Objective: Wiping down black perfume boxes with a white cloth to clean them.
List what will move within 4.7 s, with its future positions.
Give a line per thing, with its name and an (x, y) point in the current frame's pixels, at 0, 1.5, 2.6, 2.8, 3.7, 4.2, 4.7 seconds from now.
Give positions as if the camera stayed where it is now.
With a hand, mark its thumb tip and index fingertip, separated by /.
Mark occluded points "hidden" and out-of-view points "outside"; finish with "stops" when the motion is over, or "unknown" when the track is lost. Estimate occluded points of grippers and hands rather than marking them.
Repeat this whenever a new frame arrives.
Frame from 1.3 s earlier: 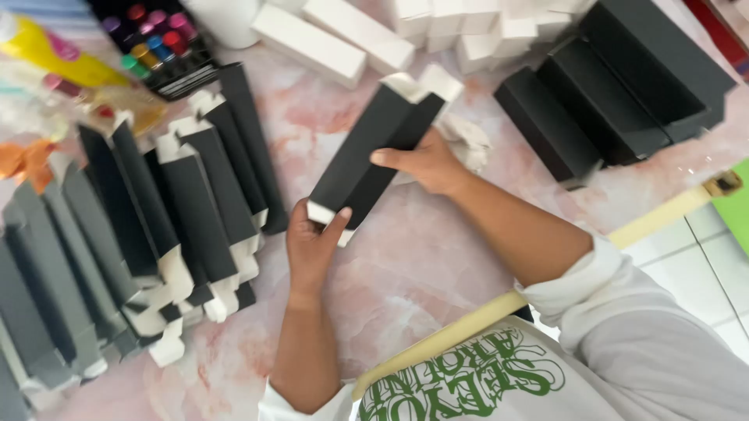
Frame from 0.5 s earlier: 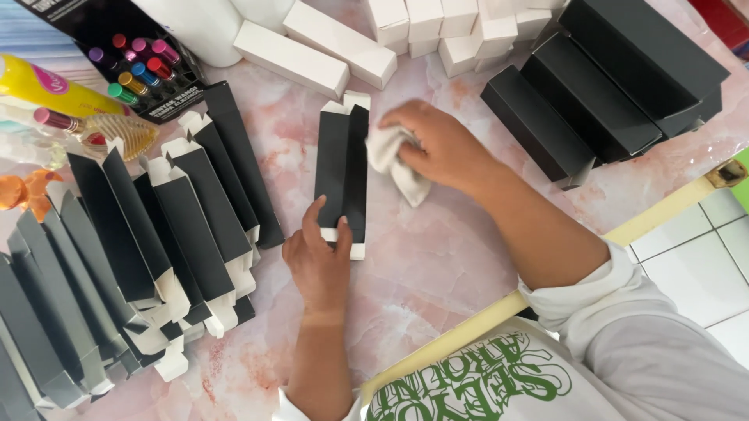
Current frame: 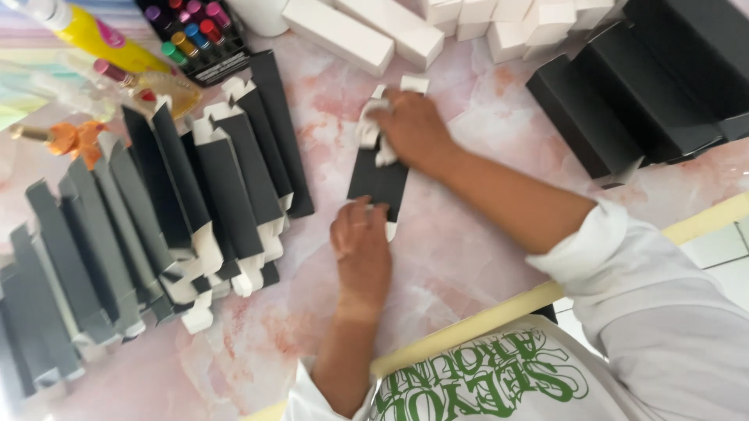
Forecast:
black perfume box with open flaps: (383, 164) (388, 146) (385, 143) (383, 145) (383, 155) (384, 147) (376, 159)
white cloth: (374, 129) (390, 200) (370, 170) (374, 188) (392, 90) (392, 199) (469, 90)
left hand: (385, 215)/(385, 208) (389, 242)/(390, 222) (387, 246)/(392, 224) (386, 244)/(388, 223) (384, 246)/(389, 219) (382, 242)/(386, 232) (398, 212)/(353, 187)
right hand: (370, 113)/(379, 101) (392, 216)/(380, 207) (366, 187)/(360, 178) (368, 207)/(365, 197) (389, 107)/(384, 90) (397, 223)/(382, 214) (480, 70)/(460, 76)

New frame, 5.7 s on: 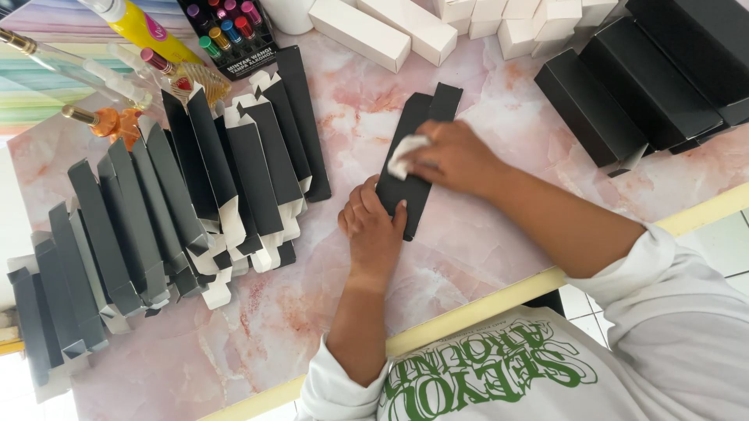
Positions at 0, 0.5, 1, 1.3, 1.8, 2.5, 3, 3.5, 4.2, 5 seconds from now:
black perfume box with open flaps: (414, 161) (415, 158) (417, 152) (419, 157) (420, 163) (424, 149) (425, 155) (418, 164) (421, 154) (420, 163)
white cloth: (406, 156) (422, 94) (387, 197) (389, 170) (408, 132) (396, 218) (445, 92) (408, 131) (392, 181) (407, 141)
left hand: (400, 203)/(374, 177) (400, 224)/(374, 192) (402, 228)/(369, 194) (402, 226)/(371, 191) (404, 224)/(385, 184) (408, 244)/(379, 184) (407, 244)/(378, 183) (409, 244)/(379, 184) (410, 240)/(364, 182) (411, 236)/(362, 181)
right hand: (409, 168)/(404, 163) (426, 105)/(430, 100) (395, 211)/(391, 209) (396, 184)/(394, 177) (414, 146)/(410, 144) (406, 231)/(403, 232) (450, 103)/(448, 96) (415, 144)/(409, 136) (404, 192)/(396, 186) (414, 159)/(406, 148)

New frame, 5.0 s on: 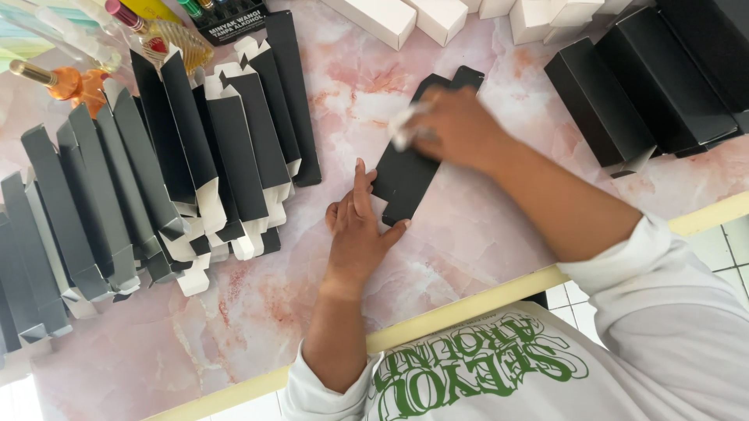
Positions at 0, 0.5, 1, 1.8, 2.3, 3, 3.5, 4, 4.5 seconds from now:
black perfume box with open flaps: (419, 150) (425, 135) (424, 141) (417, 147) (341, 93) (398, 111) (364, 102) (379, 104) (384, 104)
white cloth: (406, 125) (390, 172) (399, 157) (471, 59) (398, 163) (455, 85) (522, 62) (575, 42) (455, 115)
left hand: (405, 226)/(356, 165) (408, 226)/(356, 162) (408, 225)/(362, 165) (421, 192)/(393, 168) (376, 150)/(352, 134) (409, 165)/(391, 148) (389, 155)/(365, 135) (397, 160)/(377, 139) (396, 158)/(385, 140)
right hand: (412, 144)/(405, 132) (398, 188)/(391, 178) (410, 173)/(398, 162) (501, 32)/(510, 16) (410, 130)/(399, 146) (455, 86)/(458, 69) (569, 10)/(552, 17) (535, 18)/(516, 26) (438, 112)/(445, 80)

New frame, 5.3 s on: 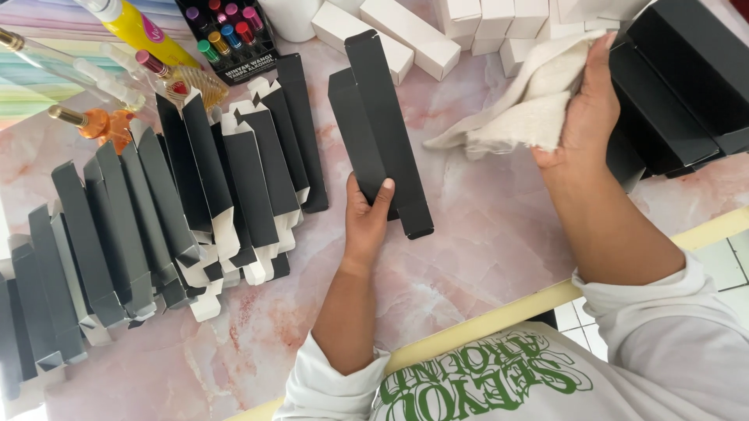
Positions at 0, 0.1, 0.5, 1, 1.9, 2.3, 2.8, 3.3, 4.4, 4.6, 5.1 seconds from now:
black perfume box with open flaps: (377, 138) (376, 138) (381, 138) (372, 133) (368, 136) (388, 139) (371, 133) (401, 145) (404, 152) (425, 155) (434, 163)
white cloth: (527, 105) (530, 108) (485, 129) (427, 178) (448, 146) (434, 134) (402, 157) (425, 134) (418, 187) (442, 141) (478, 114)
left hand: (389, 179)/(379, 168) (388, 180)/(377, 166) (389, 180)/(380, 167) (384, 181)/(381, 171) (375, 182)/(371, 170) (390, 187)/(385, 177) (385, 181)/(379, 172) (421, 206)/(392, 165) (384, 198)/(385, 178) (399, 198)/(404, 182) (421, 208)/(418, 192)
right hand: (609, 36)/(570, 49) (605, 40)/(552, 46) (498, 73)/(493, 89) (413, 177)/(415, 129) (422, 165)/(415, 119) (463, 139)/(462, 91) (419, 163)/(424, 151) (418, 119)/(425, 109) (406, 178)/(403, 161) (435, 122)/(442, 115) (440, 136)/(440, 134)

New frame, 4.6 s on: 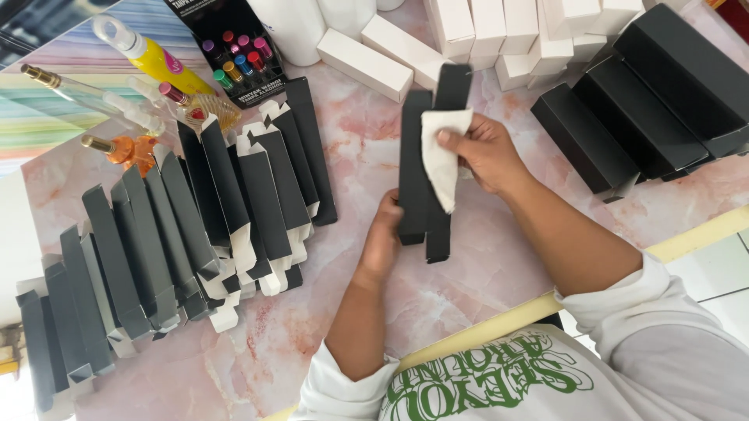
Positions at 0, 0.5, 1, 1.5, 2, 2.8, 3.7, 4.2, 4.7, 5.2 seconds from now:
black perfume box with open flaps: (427, 166) (436, 174) (380, 150) (399, 152) (421, 165) (412, 168) (392, 153) (427, 171) (421, 132) (396, 177)
white cloth: (442, 152) (475, 125) (420, 191) (421, 194) (447, 139) (435, 151) (418, 185) (452, 143) (483, 111) (460, 130)
left hand: (403, 207)/(408, 193) (424, 217)/(422, 202) (390, 196)/(385, 179) (386, 193)/(396, 193) (406, 199)/(407, 211) (397, 196)/(400, 210) (379, 191)/(388, 205) (410, 200)/(407, 215) (367, 201)/(374, 182) (427, 219)/(384, 190)
right hand: (435, 135)/(441, 128) (440, 147)/(440, 146) (407, 185)/(410, 173) (404, 201)/(403, 174) (432, 138)/(438, 130) (417, 153)/(422, 144) (409, 202)/(406, 181) (436, 146)/(441, 132) (480, 92)/(474, 92) (441, 128)/(449, 114)

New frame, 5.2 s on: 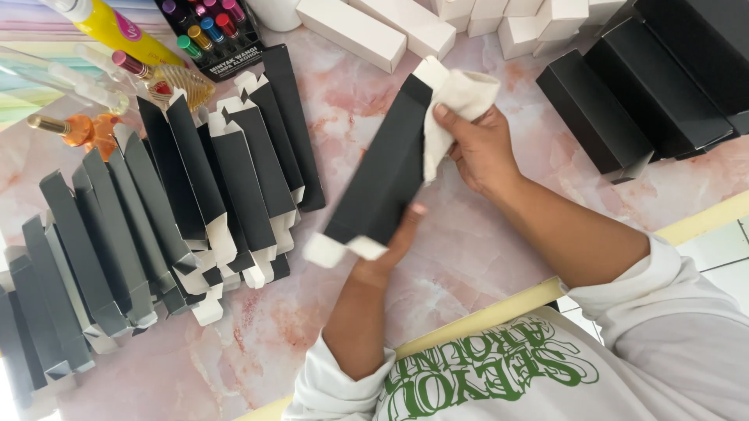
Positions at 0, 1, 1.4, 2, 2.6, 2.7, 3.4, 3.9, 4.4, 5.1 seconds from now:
black perfume box with open flaps: (386, 164) (326, 188) (341, 189) (335, 198) (322, 160) (321, 159) (290, 212) (298, 205) (291, 199) (307, 178)
white cloth: (456, 111) (467, 134) (456, 138) (448, 145) (431, 175) (430, 176) (406, 155) (426, 170) (427, 158) (425, 170)
left hand: (421, 209)/(374, 178) (335, 203)/(307, 184) (351, 204)/(332, 183) (396, 202)/(375, 177) (370, 184)/(340, 163) (363, 186)/(329, 164) (347, 194)/(305, 193) (358, 197)/(315, 192) (348, 193)/(304, 188) (362, 184)/(323, 173)
right hand: (436, 109)/(444, 92) (477, 129)/(447, 116) (449, 150)/(434, 126) (437, 163)/(434, 142) (423, 179)/(411, 171) (420, 180)/(410, 172) (433, 149)/(419, 132) (430, 146)/(427, 148) (428, 138)/(417, 139) (419, 165)/(421, 137)

